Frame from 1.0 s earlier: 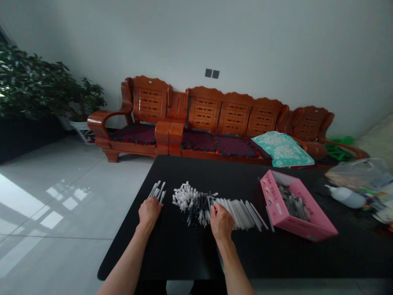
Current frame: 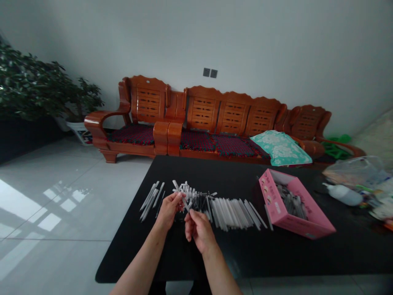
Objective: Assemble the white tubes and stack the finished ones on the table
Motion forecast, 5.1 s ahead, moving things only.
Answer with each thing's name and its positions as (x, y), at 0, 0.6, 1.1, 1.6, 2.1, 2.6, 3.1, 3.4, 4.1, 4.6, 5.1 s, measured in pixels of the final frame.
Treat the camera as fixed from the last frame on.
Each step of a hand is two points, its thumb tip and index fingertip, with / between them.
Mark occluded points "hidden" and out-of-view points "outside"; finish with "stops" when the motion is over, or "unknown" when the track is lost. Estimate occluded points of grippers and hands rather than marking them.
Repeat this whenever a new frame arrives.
white pen tube: (181, 195) (181, 196) (180, 195) (180, 196) (163, 190) (172, 192) (159, 190) (166, 192) (187, 209) (193, 215) (239, 209)
left hand: (183, 194)/(186, 196) (183, 194)/(185, 197) (183, 194)/(184, 198) (183, 194)/(184, 198) (170, 190)/(171, 190) (177, 193)/(180, 194) (162, 188)/(164, 188) (171, 191)/(172, 191) (181, 193)/(186, 193) (171, 189)/(172, 189) (176, 198)/(176, 199)
right hand: (191, 209)/(186, 219) (189, 210)/(188, 217) (190, 208)/(185, 216) (187, 211)/(186, 217) (202, 212)/(201, 214) (195, 203)/(192, 207) (200, 218)/(200, 223) (208, 210)/(206, 215) (192, 210)/(185, 217) (194, 216)/(193, 227) (237, 209)/(236, 212)

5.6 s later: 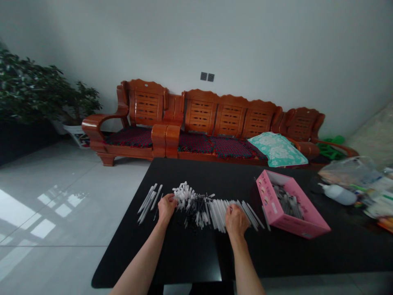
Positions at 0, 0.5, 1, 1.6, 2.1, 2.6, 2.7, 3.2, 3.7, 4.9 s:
white pen tube: (157, 197) (157, 197) (157, 197) (157, 197) (157, 197) (157, 197) (157, 197) (157, 197) (159, 196) (175, 197)
left hand: (177, 199)/(176, 196) (163, 201)/(162, 200) (171, 208)/(170, 206) (167, 208)/(168, 203) (166, 209)/(167, 203) (194, 222)/(197, 215) (190, 215)/(191, 210) (155, 203)/(156, 199) (160, 205)/(159, 202) (183, 202)/(184, 202)
right hand: (230, 207)/(230, 209) (225, 208)/(222, 209) (216, 209)/(214, 210) (216, 210)/(213, 212) (211, 212)/(207, 211) (197, 210)/(198, 220) (205, 209)/(204, 214) (214, 204)/(211, 202) (207, 205)/(202, 204) (186, 206)/(182, 218)

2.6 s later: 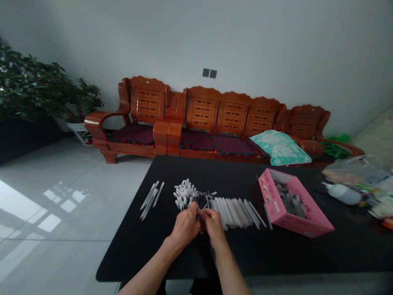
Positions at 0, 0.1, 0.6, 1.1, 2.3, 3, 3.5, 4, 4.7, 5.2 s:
white pen tube: (158, 194) (158, 194) (158, 194) (161, 193) (178, 195) (179, 195) (178, 195) (178, 197) (177, 196) (169, 193)
left hand: (196, 220)/(199, 213) (192, 212)/(193, 208) (157, 200)/(158, 196) (162, 203)/(161, 200) (185, 200)/(186, 200) (184, 196)/(185, 200) (183, 196)/(185, 201) (183, 198)/(185, 203) (183, 197)/(184, 202) (177, 195)/(178, 198)
right hand: (199, 208)/(200, 218) (206, 206)/(206, 212) (216, 202)/(212, 200) (209, 203)/(204, 202) (188, 204)/(184, 215) (189, 207)/(185, 216) (187, 209)/(187, 215) (189, 207)/(185, 216) (188, 207)/(185, 216) (190, 213)/(190, 219)

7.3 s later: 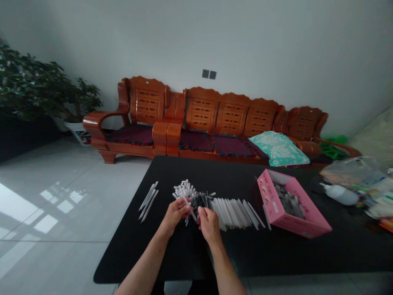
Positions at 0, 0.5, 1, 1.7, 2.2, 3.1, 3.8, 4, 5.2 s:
white pen tube: (191, 211) (189, 217) (192, 213) (242, 208) hidden hidden hidden hidden hidden
white pen tube: hidden hidden hidden hidden hidden (168, 203) (180, 205) (181, 206) (179, 201)
left hand: (191, 206)/(192, 201) (183, 197)/(186, 200) (170, 188)/(172, 191) (173, 197)/(172, 199) (170, 197)/(170, 194) (170, 195)/(168, 200) (180, 197)/(183, 200) stops
right hand: (200, 207)/(197, 216) (190, 212)/(181, 219) (193, 217)/(191, 222) (241, 209)/(240, 209) (240, 207)/(239, 206) (200, 210)/(197, 210) (186, 213)/(182, 222) (184, 215)/(185, 221) (188, 211)/(182, 219)

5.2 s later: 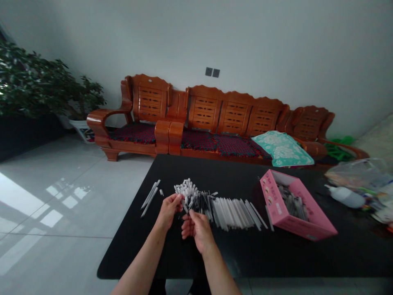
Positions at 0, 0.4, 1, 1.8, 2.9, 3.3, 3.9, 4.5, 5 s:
white pen tube: (182, 200) (174, 194) (172, 195) (171, 192) (239, 212) hidden hidden hidden hidden
white pen tube: hidden hidden hidden hidden hidden hidden (157, 194) (165, 196) (179, 198)
left hand: (183, 195)/(185, 199) (176, 191)/(178, 195) (176, 193)/(177, 196) (173, 191)/(175, 189) (162, 200)/(161, 193) (174, 199)/(172, 190) (159, 199)/(157, 197) (164, 188)/(165, 191) (179, 192)/(181, 194)
right hand: (190, 209)/(184, 218) (193, 213)/(193, 218) (189, 212)/(186, 215) (211, 212)/(209, 217) (238, 214)/(237, 218) (238, 215)/(237, 219) (239, 211)/(239, 212) (211, 210)/(208, 215) (189, 209)/(184, 219)

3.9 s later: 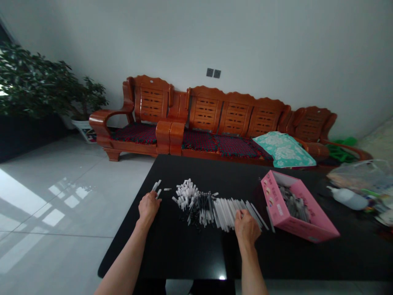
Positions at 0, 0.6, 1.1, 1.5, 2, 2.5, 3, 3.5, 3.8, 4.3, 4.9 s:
white pen tube: (158, 194) (165, 196) (180, 198) (179, 198) (179, 199) (179, 199) (177, 197) (170, 194) (170, 195) (173, 194) (175, 194)
left hand: (160, 199)/(158, 197) (165, 188)/(165, 191) (179, 192)/(181, 195) (181, 193)/(181, 199) (181, 193)/(181, 199) (181, 194)/(181, 199) (180, 193)/(181, 199) (173, 190)/(173, 195) (173, 190)/(173, 195) (176, 192)/(176, 196) (180, 193)/(182, 195)
right hand: (239, 211)/(240, 213) (211, 210)/(208, 215) (189, 209)/(184, 219) (188, 211)/(185, 220) (187, 211)/(185, 219) (185, 213)/(186, 218) (189, 209)/(185, 218) (192, 215)/(192, 220) (192, 214)/(189, 214) (189, 214)/(186, 218) (209, 209)/(207, 211)

